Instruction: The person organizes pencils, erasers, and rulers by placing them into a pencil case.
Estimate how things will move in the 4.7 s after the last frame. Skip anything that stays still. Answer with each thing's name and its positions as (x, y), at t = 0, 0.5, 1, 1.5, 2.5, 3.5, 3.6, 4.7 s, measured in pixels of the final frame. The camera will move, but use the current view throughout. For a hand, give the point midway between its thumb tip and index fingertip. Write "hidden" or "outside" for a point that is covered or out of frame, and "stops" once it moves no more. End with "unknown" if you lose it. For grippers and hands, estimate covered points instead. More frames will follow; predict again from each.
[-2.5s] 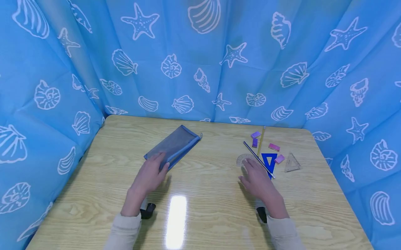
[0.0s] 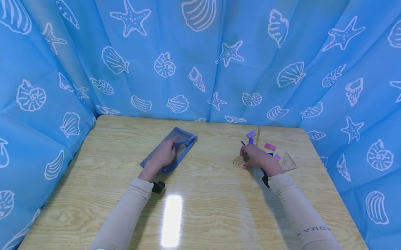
blue-gray mesh pencil case: (171, 149) (177, 148) (180, 147) (176, 144) stops
right hand: (243, 160) (244, 161) (242, 158) (242, 159) (242, 162) (238, 168) stops

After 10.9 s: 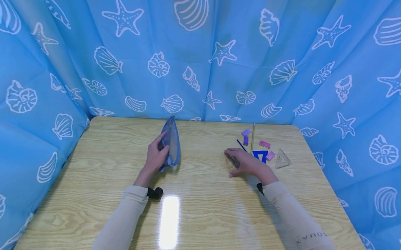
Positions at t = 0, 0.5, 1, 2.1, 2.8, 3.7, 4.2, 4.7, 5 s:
clear plastic protractor: (231, 162) (229, 164) (228, 163) (226, 160) (238, 156) (236, 156) (235, 156) (233, 158) (230, 157)
right hand: (229, 162) (227, 161) (226, 161) (226, 157) (236, 152) (241, 154) (241, 154) (238, 153) (235, 152)

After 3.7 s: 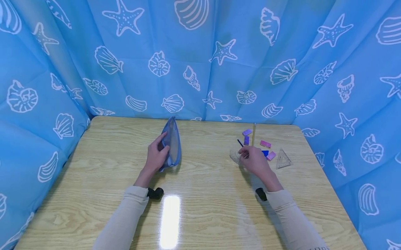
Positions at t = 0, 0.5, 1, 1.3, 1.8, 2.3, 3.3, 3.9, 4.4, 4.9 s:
clear plastic protractor: (237, 156) (236, 156) (233, 158) (230, 157) (225, 159) (215, 159) (198, 146) (191, 140) (185, 141) (182, 140)
right hand: (242, 154) (241, 154) (238, 153) (235, 152) (230, 154) (220, 153) (204, 141) (195, 133) (192, 133) (189, 131)

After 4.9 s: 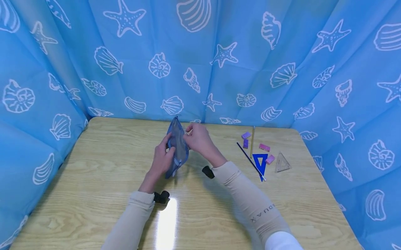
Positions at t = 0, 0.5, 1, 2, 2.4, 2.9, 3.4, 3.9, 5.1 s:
right hand: (189, 133) (187, 135) (192, 136) (219, 148) (233, 155) (249, 157) (252, 164) (251, 164) (252, 157)

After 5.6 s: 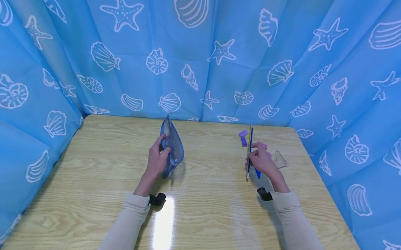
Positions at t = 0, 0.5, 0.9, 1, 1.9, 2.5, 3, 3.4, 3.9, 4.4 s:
dark blue striped pencil: (250, 154) (245, 154) (238, 156) (236, 156) (217, 145) (203, 131) (185, 132) (181, 137) (177, 146) (177, 146)
right hand: (251, 148) (246, 150) (240, 152) (238, 152) (218, 141) (205, 128) (188, 128) (183, 134) stops

